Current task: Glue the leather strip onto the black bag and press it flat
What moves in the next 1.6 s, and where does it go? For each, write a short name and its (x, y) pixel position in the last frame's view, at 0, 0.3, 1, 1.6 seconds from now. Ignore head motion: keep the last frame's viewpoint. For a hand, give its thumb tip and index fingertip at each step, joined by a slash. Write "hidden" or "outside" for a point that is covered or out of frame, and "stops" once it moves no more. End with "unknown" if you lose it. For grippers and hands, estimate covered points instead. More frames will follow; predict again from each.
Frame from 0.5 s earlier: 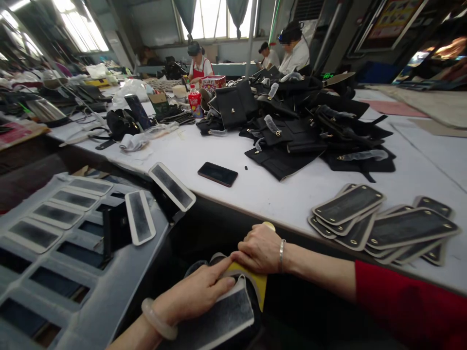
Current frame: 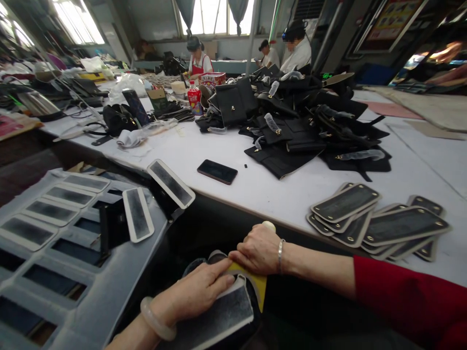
yellow scraper tool: (257, 272) (256, 276) (257, 290) (258, 316)
black bag with white-edged strip: (215, 317) (213, 319) (204, 328) (188, 330)
left hand: (234, 278)/(239, 271) (235, 279)/(241, 269) (237, 281)/(243, 279) (238, 279)/(240, 293)
right hand: (230, 253)/(248, 258) (230, 254)/(250, 260) (233, 258)/(252, 270) (243, 278)/(258, 302)

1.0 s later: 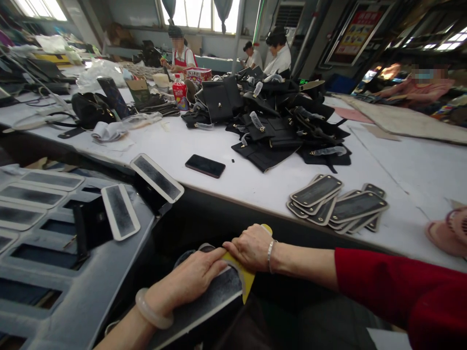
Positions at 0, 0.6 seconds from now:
yellow scraper tool: (245, 268) (247, 289)
black bag with white-edged strip: (198, 305) (183, 309)
left hand: (228, 261)/(233, 260) (229, 259)/(231, 272)
right hand: (223, 242)/(240, 253) (233, 258)/(247, 279)

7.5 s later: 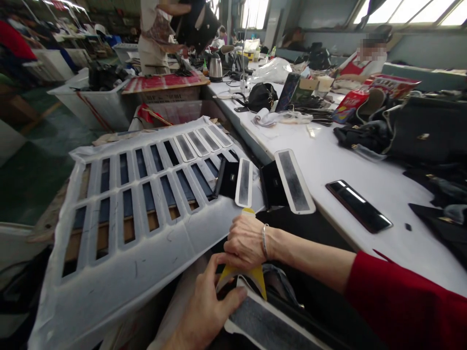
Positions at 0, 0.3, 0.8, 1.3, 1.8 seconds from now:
yellow scraper tool: (250, 267) (248, 268) (249, 271) (251, 275) (253, 281)
right hand: (217, 261)/(237, 255) (216, 264)/(235, 256) (215, 268)/(236, 259) (217, 264)/(239, 261) (219, 263)/(242, 265)

